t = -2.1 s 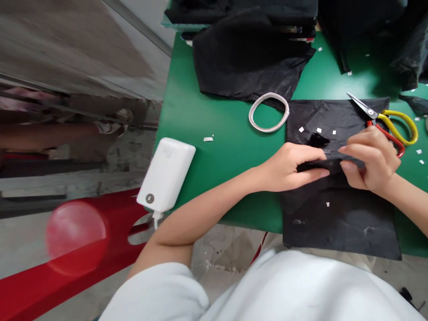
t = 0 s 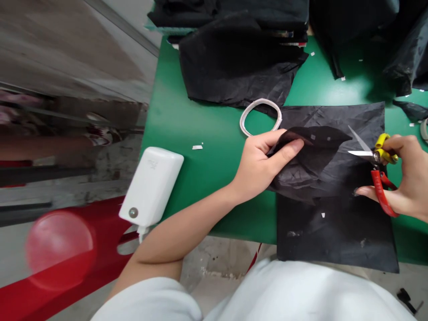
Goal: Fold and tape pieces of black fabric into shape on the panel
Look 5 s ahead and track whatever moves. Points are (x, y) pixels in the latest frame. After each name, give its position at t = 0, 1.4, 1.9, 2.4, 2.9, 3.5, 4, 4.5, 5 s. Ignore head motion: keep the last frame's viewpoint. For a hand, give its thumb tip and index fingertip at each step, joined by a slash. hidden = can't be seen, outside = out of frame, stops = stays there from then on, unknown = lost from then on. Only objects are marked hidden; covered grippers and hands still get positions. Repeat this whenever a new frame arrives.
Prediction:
scissors with red and yellow handles: (379, 160) (366, 167) (367, 167) (366, 167) (368, 170) (363, 172) (363, 174) (361, 175) (358, 177)
crumpled black fabric piece: (314, 164) (319, 173) (318, 172) (317, 172) (318, 174) (314, 183) (312, 183) (313, 184) (313, 190)
left hand: (311, 142)/(309, 147) (314, 155)/(312, 157) (315, 154)/(313, 158) (313, 155)/(310, 159) (314, 157)/(310, 158) (315, 162)/(314, 163) (313, 165)/(310, 166) (313, 167)/(310, 169) (316, 172)/(313, 173)
right hand: (354, 191)/(379, 153) (351, 182)/(365, 162) (352, 182)/(367, 165) (356, 179)/(372, 167) (351, 187)/(379, 171) (348, 194)/(365, 168) (349, 195)/(367, 169) (346, 197)/(364, 171) (345, 200)/(363, 173)

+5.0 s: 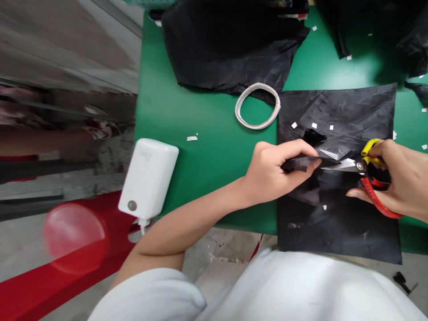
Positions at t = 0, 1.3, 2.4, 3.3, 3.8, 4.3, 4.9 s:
crumpled black fabric piece: (314, 182) (315, 187) (315, 186) (315, 185) (316, 184) (316, 188) (313, 192)
left hand: (318, 163)/(315, 164) (325, 172)/(321, 169) (323, 170)/(321, 167) (318, 160)/(320, 164) (322, 160)/(320, 166) (325, 164)/(322, 169) (319, 167)/(317, 172)
right hand: (349, 193)/(369, 164) (352, 193)/(369, 167) (354, 179)/(376, 171) (350, 179)/(382, 171) (352, 179)/(377, 171) (348, 193)/(375, 177) (347, 197)/(371, 175)

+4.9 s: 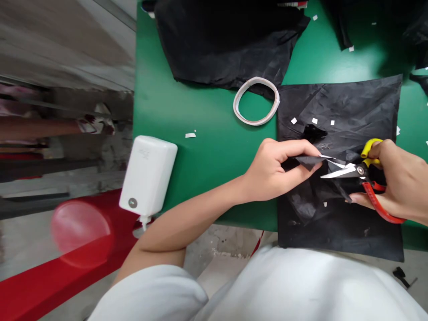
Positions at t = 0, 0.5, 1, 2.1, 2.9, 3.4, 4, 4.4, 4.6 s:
scissors with red and yellow handles: (364, 171) (362, 170) (359, 169) (356, 170) (356, 171) (356, 172) (358, 168) (362, 165) (363, 162)
crumpled black fabric piece: (313, 189) (313, 192) (314, 194) (315, 195) (316, 196) (316, 198) (315, 197) (312, 195) (303, 194)
narrow black fabric strip: (340, 185) (348, 172) (348, 174) (343, 173) (342, 170) (340, 159) (339, 152) (343, 147) (345, 143)
left hand: (320, 164)/(318, 169) (319, 170)/(327, 171) (321, 171)/(331, 172) (324, 173)/(331, 178) (328, 174)/(331, 179) (329, 175)/(329, 177) (328, 175)/(319, 182) (325, 167)/(323, 175) (324, 159)/(323, 173)
right hand: (349, 195)/(374, 172) (347, 195)/(369, 170) (350, 182)/(363, 168) (359, 176)/(362, 170) (356, 177)/(370, 176) (350, 180)/(373, 179) (359, 173)/(377, 175) (360, 171)/(380, 172) (361, 168)/(380, 169)

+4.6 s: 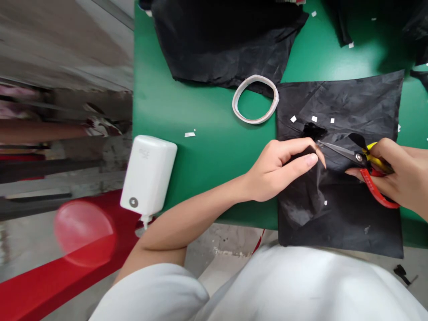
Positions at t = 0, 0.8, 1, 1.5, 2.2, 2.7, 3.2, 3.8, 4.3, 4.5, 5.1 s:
scissors with red and yellow handles: (362, 160) (361, 163) (361, 164) (360, 167) (371, 158) (382, 134) (381, 126) (373, 123) (373, 122) (378, 119) (382, 132)
white tape roll: (255, 99) (255, 99) (255, 99) (255, 99) (255, 99) (255, 99) (255, 99) (255, 99) (256, 99) (254, 100) (298, 104)
crumpled black fabric piece: (302, 193) (298, 193) (298, 193) (297, 195) (298, 195) (307, 199) (309, 199) (308, 195) stops
narrow black fabric strip: (345, 141) (341, 146) (341, 147) (340, 148) (335, 148) (336, 152) stops
left hand: (323, 157)/(322, 171) (325, 155)/(328, 166) (324, 156)/(327, 167) (327, 155)/(322, 168) (326, 157)/(323, 171) (329, 164)/(329, 174) (325, 187)/(335, 183) (324, 176)/(332, 174) (275, 114)/(279, 96) (269, 113)/(280, 97) (307, 139)/(316, 116)
right hand: (361, 166)/(380, 167) (347, 186)/(377, 170) (347, 191)/(377, 171) (344, 190)/(370, 170) (349, 182)/(376, 159) (369, 147)/(393, 132) (378, 144)/(394, 119) (373, 140)/(386, 117) (372, 140)/(392, 117) (375, 139)/(397, 114) (372, 152)/(394, 127)

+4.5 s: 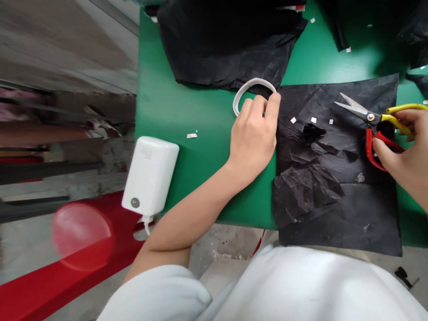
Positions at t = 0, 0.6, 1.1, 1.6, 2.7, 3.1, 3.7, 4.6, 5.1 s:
scissors with red and yellow handles: (374, 120) (379, 132) (362, 141) (358, 141) (357, 141) (356, 142) (381, 124) (371, 117) (374, 117)
white tape roll: (255, 102) (298, 105) (303, 112) (304, 113) (301, 117) (299, 119) (291, 110) (263, 110) (264, 111)
narrow black fabric strip: (336, 152) (336, 152) (336, 152) (336, 152) (336, 152) (336, 152) (336, 152) (336, 152) (324, 144)
left hand: (269, 115)/(280, 99) (307, 139)/(315, 117) (312, 147)/(323, 132) (312, 146)/(323, 138) (312, 146)/(319, 138) (310, 145)/(318, 138) (301, 135)/(308, 135) (285, 124)/(294, 109) (309, 145)/(316, 144)
right hand: (372, 139)/(393, 115) (369, 151)/(390, 127) (359, 160)/(374, 135) (361, 158)/(371, 137) (360, 159)/(372, 137) (358, 158)/(371, 141) (374, 147)/(395, 127) (373, 139)/(373, 125) (329, 160)/(324, 146)

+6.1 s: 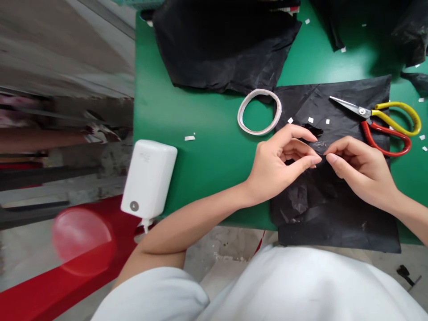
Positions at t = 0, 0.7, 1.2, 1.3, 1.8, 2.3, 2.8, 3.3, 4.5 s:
narrow black fabric strip: (322, 155) (324, 159) (325, 161) (325, 161) (325, 164) (325, 165) (323, 161) (323, 163) (323, 168)
left hand: (322, 160)/(316, 144) (316, 163)/(319, 162) (320, 167)/(319, 163) (320, 166)/(320, 161) (326, 169)/(322, 168) (321, 168)/(316, 173) (319, 165)/(319, 161) (317, 164)/(317, 170) (314, 170)/(315, 176)
right hand: (327, 159)/(326, 162) (327, 155)/(330, 162) (327, 157)/(330, 160) (328, 158)/(330, 161) (328, 163)/(330, 169) (326, 170)/(329, 173) (328, 163)/(328, 165) (327, 166)/(323, 168) (328, 173)/(323, 180)

